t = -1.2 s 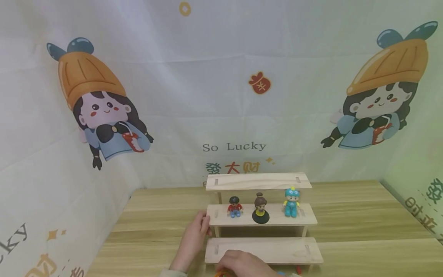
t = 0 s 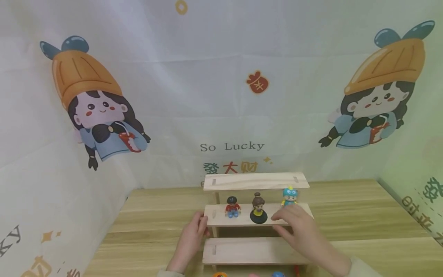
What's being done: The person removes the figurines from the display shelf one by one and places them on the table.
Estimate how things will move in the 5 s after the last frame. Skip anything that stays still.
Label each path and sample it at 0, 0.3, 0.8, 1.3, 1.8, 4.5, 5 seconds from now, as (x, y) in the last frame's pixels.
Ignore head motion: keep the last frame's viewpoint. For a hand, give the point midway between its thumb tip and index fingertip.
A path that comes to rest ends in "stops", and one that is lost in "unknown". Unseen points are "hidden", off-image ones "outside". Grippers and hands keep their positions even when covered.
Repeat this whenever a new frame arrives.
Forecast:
right hand: (262, 216) (272, 192) (278, 190) (278, 193) (281, 194) unknown

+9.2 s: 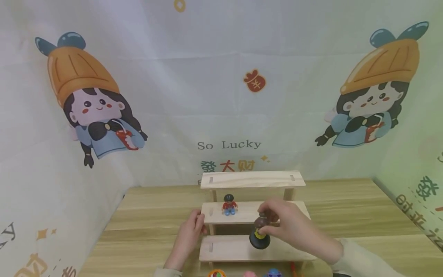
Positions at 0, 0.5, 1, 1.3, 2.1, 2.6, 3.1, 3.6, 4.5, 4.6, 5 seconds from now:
yellow-dress girl figurine on black base: (260, 232) (266, 259) hidden hidden hidden hidden hidden hidden hidden hidden hidden
right hand: (251, 217) (254, 243) (248, 276) outside outside outside unknown

